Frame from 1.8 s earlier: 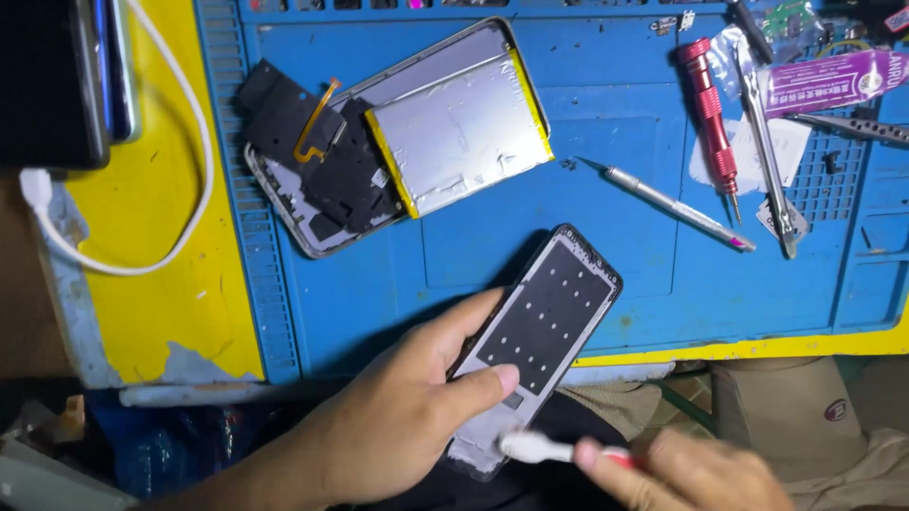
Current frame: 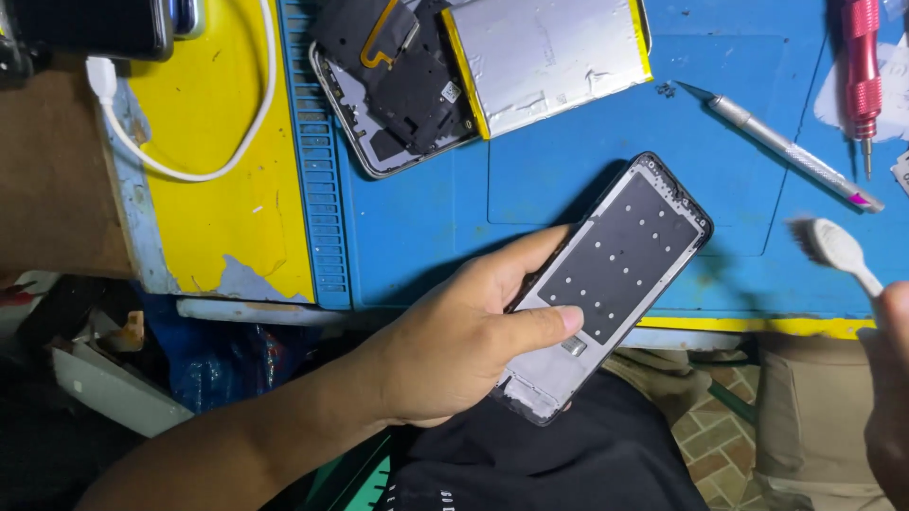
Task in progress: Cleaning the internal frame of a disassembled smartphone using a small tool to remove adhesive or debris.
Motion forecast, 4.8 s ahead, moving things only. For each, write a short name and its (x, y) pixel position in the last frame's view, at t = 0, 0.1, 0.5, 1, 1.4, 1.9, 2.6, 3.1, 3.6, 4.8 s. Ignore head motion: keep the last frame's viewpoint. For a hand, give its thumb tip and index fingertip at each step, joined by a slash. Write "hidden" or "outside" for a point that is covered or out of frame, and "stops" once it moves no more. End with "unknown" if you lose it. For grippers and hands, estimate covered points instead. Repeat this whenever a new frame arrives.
smartphone internal frame: (601, 288) (602, 289) (607, 288) (562, 146) (548, 271) (649, 286) (660, 268) (646, 274) (647, 285) (652, 286)
white toothbrush: hidden (851, 316) (751, 352) outside outside stops
silver precision craft knife: (784, 148) (784, 148) (784, 148) (784, 148) (789, 187) (795, 239) (786, 251) (770, 283) (774, 277) (785, 267)
left hand: (584, 314)/(628, 246) (584, 314)/(629, 245) (592, 312)/(636, 244) (408, 158)/(638, 138) (608, 389)/(562, 88) (671, 339)/(687, 198) (674, 308)/(685, 207) (667, 324)/(672, 217) (671, 332)/(677, 222) (679, 327)/(678, 225)

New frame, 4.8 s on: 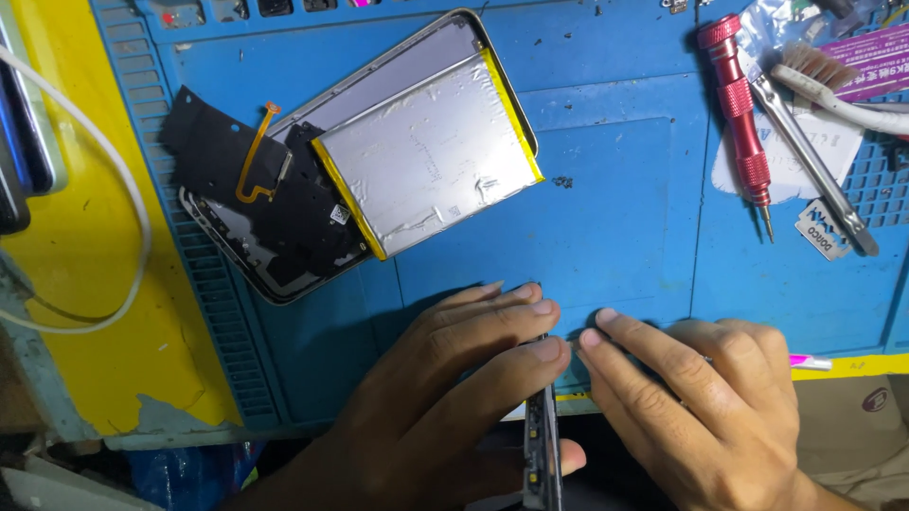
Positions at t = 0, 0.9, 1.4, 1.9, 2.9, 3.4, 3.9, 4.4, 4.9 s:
silver precision craft knife: (692, 351) (696, 342) (695, 335) (696, 354) (695, 332) (693, 346) (698, 330) (695, 324) (698, 318)
right hand: (593, 349)/(584, 333) (589, 348)/(586, 329) (587, 341)/(583, 322) (593, 357)/(588, 333) (591, 338)/(585, 318) (593, 351)/(588, 336) (592, 341)/(585, 319) (588, 335)/(582, 315) (591, 329)/(584, 307)

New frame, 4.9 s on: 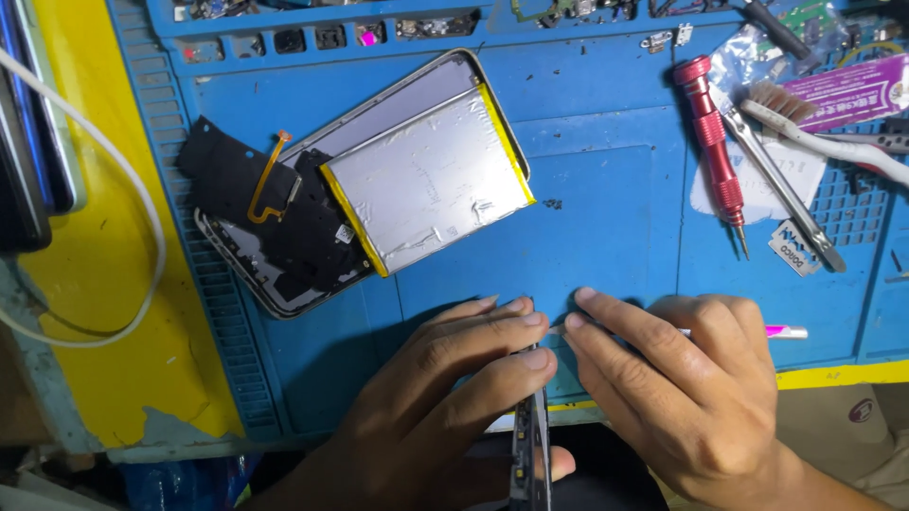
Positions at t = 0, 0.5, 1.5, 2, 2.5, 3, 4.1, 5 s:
silver precision craft knife: (676, 332) (672, 332) (668, 331) (668, 333) (669, 344) (668, 339) (668, 340) (664, 353)
right hand: (579, 342)/(572, 321) (580, 343)/(571, 322) (569, 336)/(578, 319) (570, 339)/(573, 316) (572, 349)/(572, 325) (575, 343)/(577, 323) (573, 344)/(574, 325) (575, 356)/(583, 343)

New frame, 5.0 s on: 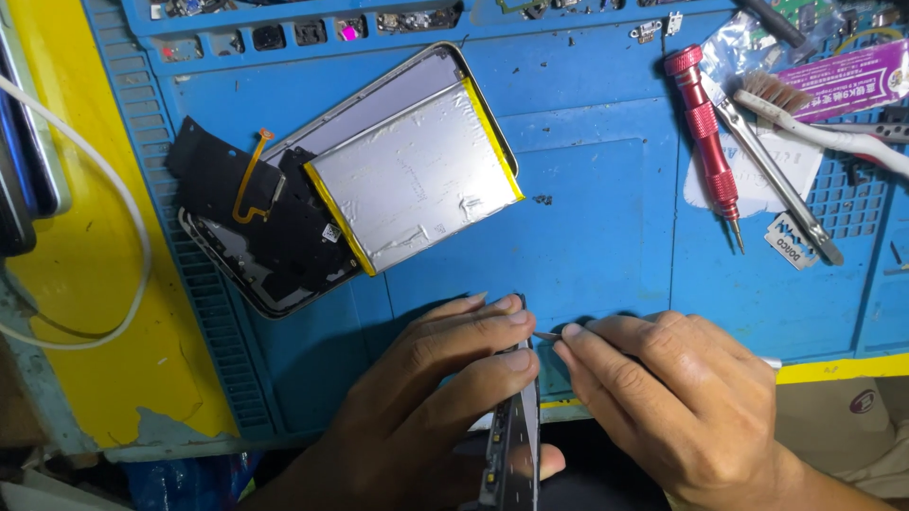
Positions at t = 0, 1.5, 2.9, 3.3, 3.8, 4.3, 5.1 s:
smartphone internal frame: (514, 430) (585, 353) (583, 345) stops
silver precision craft knife: (656, 349) (607, 412) (602, 403) (605, 413) (602, 414) (600, 413) (597, 400)
left hand: (556, 460)/(524, 369) (512, 460)/(488, 352) (487, 418)/(483, 342) (484, 415)/(482, 341) stops
right hand: (566, 352)/(574, 339) (531, 431)/(524, 409) (516, 411)/(513, 405) (517, 413)/(510, 406) (516, 411)/(507, 403) (514, 409)/(506, 403) (511, 401)/(506, 394)

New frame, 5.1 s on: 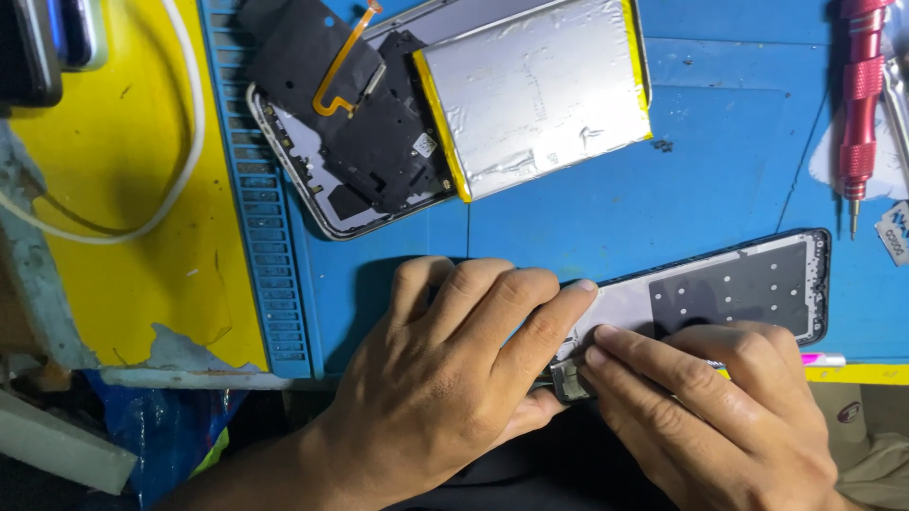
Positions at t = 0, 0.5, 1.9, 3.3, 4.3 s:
smartphone internal frame: (683, 307) (684, 305) (685, 307) (687, 286) (686, 283)
silver precision craft knife: (704, 365) (705, 368) (707, 363) (707, 327) (706, 323)
left hand: (543, 370)/(578, 291) (544, 370)/(580, 290) (546, 373)/(579, 293) (547, 393)/(581, 288) (554, 409)/(576, 283)
right hand: (594, 359)/(592, 351) (598, 363)/(595, 358) (593, 359)/(595, 349) (590, 342)/(583, 323) (588, 323)/(585, 308)

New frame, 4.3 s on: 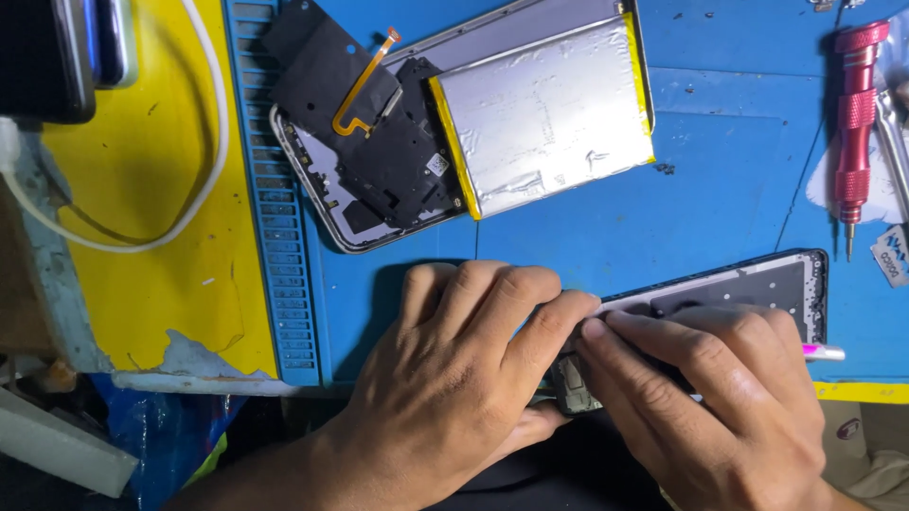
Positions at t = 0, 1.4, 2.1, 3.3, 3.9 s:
smartphone internal frame: (685, 301) (691, 302) (715, 326) (700, 328) (709, 331)
silver precision craft knife: (703, 341) (705, 340) (737, 348) stops
left hand: (554, 421)/(577, 299) (559, 427)/(579, 302) (558, 299)/(516, 354) (569, 364)/(527, 403) (568, 366)/(556, 379)
right hand: (589, 338)/(586, 324) (592, 328)/(597, 314) (629, 341)/(632, 326) (631, 335)/(630, 317) (628, 341)/(629, 318)

